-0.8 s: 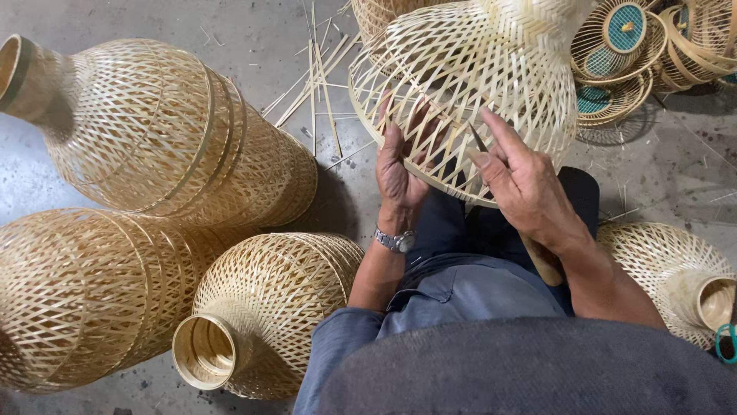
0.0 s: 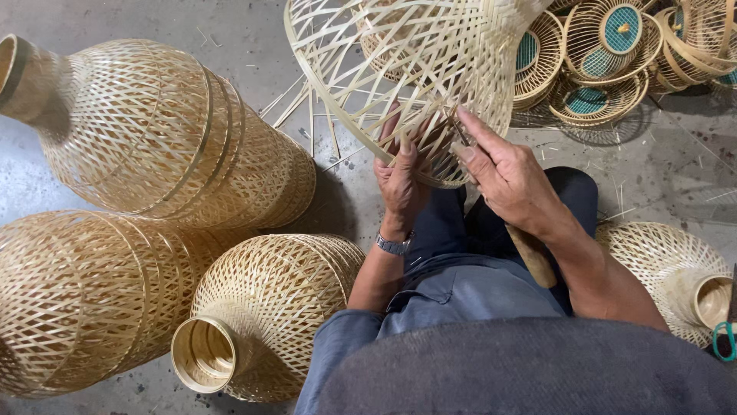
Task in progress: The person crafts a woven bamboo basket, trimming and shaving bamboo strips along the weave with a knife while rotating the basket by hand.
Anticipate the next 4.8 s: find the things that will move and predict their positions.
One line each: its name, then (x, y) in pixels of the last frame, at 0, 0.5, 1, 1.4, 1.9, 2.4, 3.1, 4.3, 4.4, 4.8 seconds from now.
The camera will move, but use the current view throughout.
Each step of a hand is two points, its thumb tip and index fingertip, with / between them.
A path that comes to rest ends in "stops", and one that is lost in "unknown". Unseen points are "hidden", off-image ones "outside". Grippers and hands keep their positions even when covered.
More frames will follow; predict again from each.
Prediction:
pale open-weave bamboo basket: (417, 63) (396, 63) (397, 65) (417, 75) (400, 66) (392, 78) (392, 66) (426, 78) (426, 79) (444, 80)
wooden-handled knife: (504, 212) (494, 210) (505, 179) (534, 192) (504, 207) (557, 181) (497, 204) (489, 207) (488, 205) (508, 213)
left hand: (406, 144)/(397, 109) (413, 147)/(401, 112) (407, 145)/(396, 115) (380, 138)/(366, 116) (395, 143)/(381, 109) (367, 138)/(355, 105) (393, 145)/(382, 108) (387, 145)/(374, 108) (387, 144)/(372, 110) (377, 134)/(356, 102)
right hand: (460, 151)/(463, 106) (457, 147)/(455, 113) (467, 144)/(457, 111) (498, 123)/(498, 78) (442, 151)/(441, 104) (518, 111)/(526, 73) (434, 160)/(435, 102) (438, 171)/(429, 114) (437, 173)/(429, 117) (468, 165)/(469, 116)

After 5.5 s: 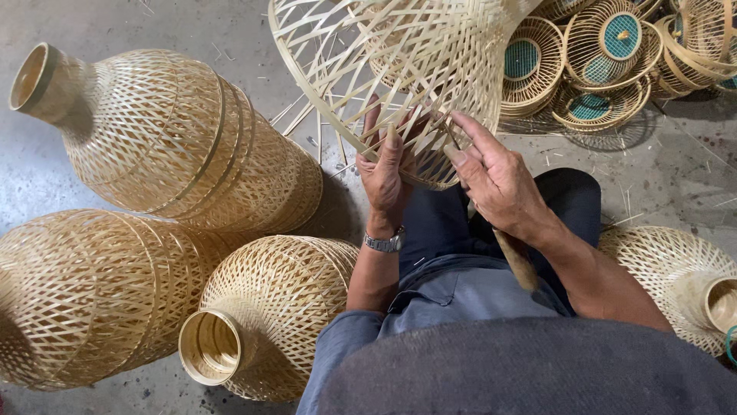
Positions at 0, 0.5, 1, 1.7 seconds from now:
pale open-weave bamboo basket: (401, 67) (375, 62) (363, 61) (375, 71)
wooden-handled knife: (492, 216) (487, 217) (490, 208) (516, 186)
left hand: (394, 134)/(377, 100) (404, 143)/(387, 112) (406, 142)/(387, 111) (384, 136)/(368, 106)
right hand: (453, 157)/(455, 113) (453, 150)/(454, 110) (457, 142)/(452, 113) (472, 119)/(465, 89)

